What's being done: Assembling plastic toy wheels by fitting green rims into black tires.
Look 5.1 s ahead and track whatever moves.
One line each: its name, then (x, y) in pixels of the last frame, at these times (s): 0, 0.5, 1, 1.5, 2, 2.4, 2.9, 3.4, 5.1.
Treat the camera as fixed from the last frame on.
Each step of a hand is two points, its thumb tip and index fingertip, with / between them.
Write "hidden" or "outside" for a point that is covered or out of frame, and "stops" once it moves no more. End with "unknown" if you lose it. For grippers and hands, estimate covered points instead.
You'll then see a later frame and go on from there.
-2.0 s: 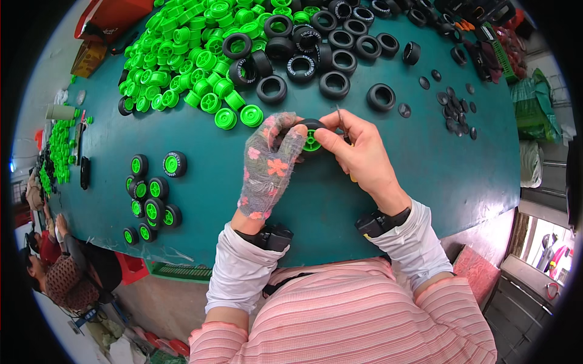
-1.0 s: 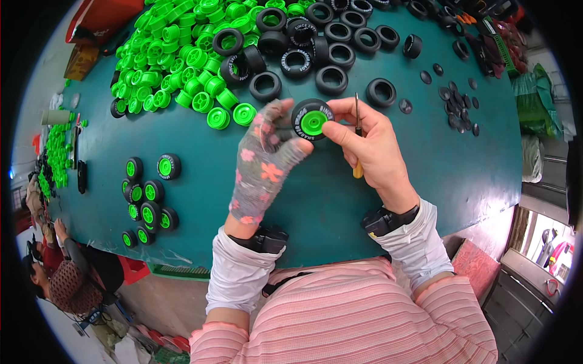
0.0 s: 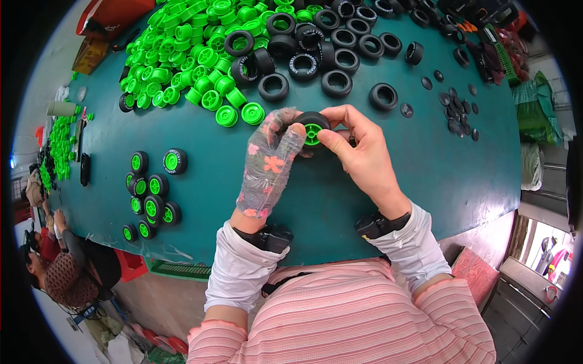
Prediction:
black toy wheel with green rim: (312, 130) (321, 133) (336, 105) (343, 100) (343, 97) (339, 101) (335, 111) (308, 137) (302, 126)
small yellow-handled pry tool: (352, 140) (362, 166) (379, 142) (381, 140) (375, 143) (373, 145) (369, 147) hidden hidden
left hand: (303, 127)/(303, 119) (320, 133)/(310, 119) (331, 124)/(317, 103) (344, 108)/(334, 101) (345, 107)/(331, 97) (342, 109)/(330, 100) (337, 113)/(327, 106) (302, 132)/(299, 121) (298, 122)/(297, 111)
right hand: (318, 138)/(320, 125) (333, 125)/(329, 121) (359, 100)/(351, 93) (357, 97)/(351, 90) (343, 100)/(341, 95) (343, 103)/(343, 102) (344, 106)/(343, 105) (314, 131)/(313, 125) (304, 124)/(309, 122)

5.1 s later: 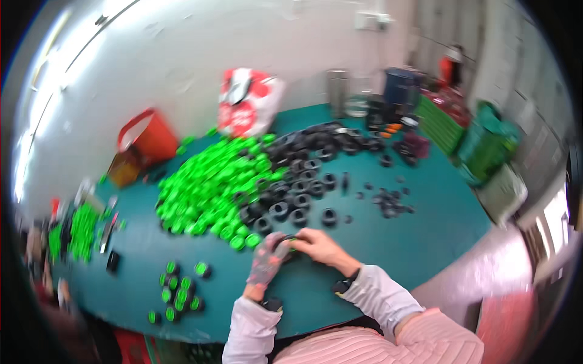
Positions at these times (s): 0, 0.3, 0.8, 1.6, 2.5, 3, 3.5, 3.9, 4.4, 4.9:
black toy wheel with green rim: (291, 245) (315, 235) (314, 223) (314, 226) (312, 229) (315, 225) (318, 232) (296, 248) stops
small yellow-handled pry tool: hidden (349, 255) (343, 242) (334, 247) (334, 249) (333, 249) (341, 248) hidden hidden hidden
left hand: (287, 242)/(286, 237) (310, 236)/(306, 228) (313, 228)/(309, 223) (316, 228)/(311, 223) (311, 229)/(308, 227) (324, 228)/(312, 225) (317, 249)/(311, 233) (292, 241)/(289, 237) (291, 246)/(287, 239) (289, 245)/(287, 237)
right hand: (291, 243)/(295, 243) (321, 231)/(319, 232) (316, 225)/(317, 221) (312, 226)/(312, 227) (313, 227)/(315, 232) (313, 224)/(313, 228) (321, 225)/(318, 223) (299, 243)/(300, 241) stops

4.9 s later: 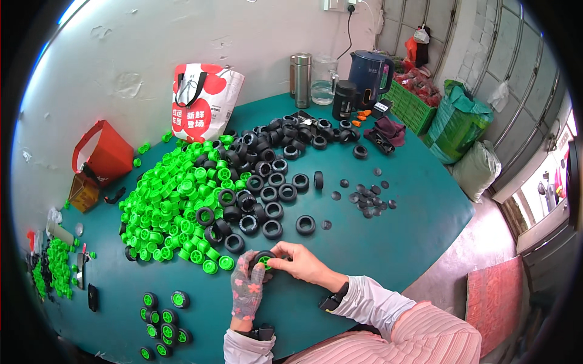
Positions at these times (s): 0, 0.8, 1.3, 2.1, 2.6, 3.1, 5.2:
black toy wheel with green rim: (265, 261) (271, 259) (279, 252) (279, 251) (263, 260) (278, 248) (280, 231)
left hand: (261, 262)/(257, 252) (266, 260)/(262, 251) (272, 250)/(267, 244) (274, 250)/(269, 244) (261, 256)/(257, 251) (273, 248)/(271, 240) unknown
right hand: (268, 259)/(269, 256) (272, 259)/(273, 259) (283, 245)/(287, 250) (284, 243)/(287, 248) (267, 257)/(269, 258) (280, 241)/(283, 245) (281, 228)/(284, 234)

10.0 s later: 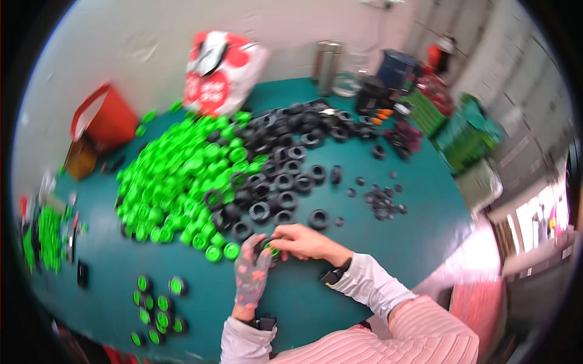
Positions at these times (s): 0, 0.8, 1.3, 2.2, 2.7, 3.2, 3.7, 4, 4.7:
black toy wheel with green rim: (269, 248) (274, 252) (250, 247) (181, 276) (154, 286) stops
green plastic rim: (214, 253) (214, 253) (214, 253) (214, 253) (235, 250) (242, 259) (262, 238) stops
green plastic rim: (231, 251) (231, 251) (231, 251) (231, 251) (248, 248) (283, 245) (278, 241) (288, 242) (275, 251)
black rubber tire: (242, 231) (242, 231) (242, 231) (242, 231) (242, 231) (242, 231) (245, 230) (246, 227) (249, 258)
left hand: (269, 250)/(261, 235) (275, 252)/(270, 235) (252, 239)/(247, 227) (187, 279)/(169, 262) (240, 254)/(234, 241) (254, 269)/(250, 251) (250, 244)/(250, 230) (248, 238)/(245, 230) (234, 263)/(245, 241)
right hand: (272, 243)/(272, 245) (333, 130)/(333, 133) (286, 244)/(285, 246) (289, 254)/(288, 256) (248, 256)/(249, 234) (285, 250)/(288, 235) (274, 249)/(280, 232) (282, 248)/(292, 231) (278, 257)/(277, 237)

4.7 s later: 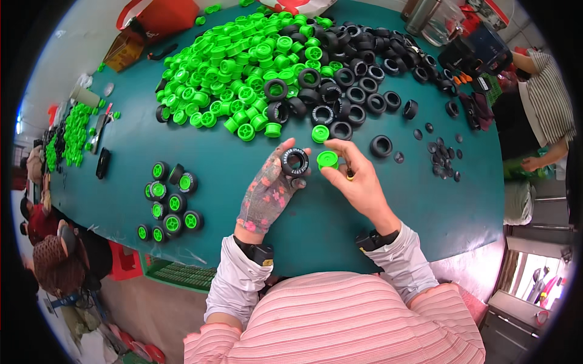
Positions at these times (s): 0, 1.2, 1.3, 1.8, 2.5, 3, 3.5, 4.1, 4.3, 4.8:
small yellow-handled pry tool: (349, 172) hidden hidden (345, 182) (347, 188) (352, 181) (351, 178) (349, 179) stops
green plastic rim: (327, 161) (312, 184) (308, 181) (306, 176) (317, 180) (315, 182) (317, 180) stops
black rubber tire: (294, 162) (319, 180) (313, 178) (309, 174) (320, 178) (318, 179) (320, 177) (331, 182) (328, 180) (318, 177)
left hand: (275, 163)/(293, 144) (319, 172)/(324, 160) (321, 174)/(323, 160) (329, 174)/(324, 159) (327, 177)/(328, 158) (330, 181)/(324, 168) (329, 178)/(323, 165) (336, 191)/(333, 173) (324, 187)/(321, 170) (315, 181)/(312, 167)
right hand: (325, 170)/(330, 148) (333, 184)/(321, 165) (333, 183)/(321, 165) (331, 185)/(329, 166) (329, 183)/(332, 170) (333, 175)/(334, 169) (334, 167)/(337, 168) (337, 177)/(340, 173) (328, 178)/(332, 171) (324, 177)/(326, 168)

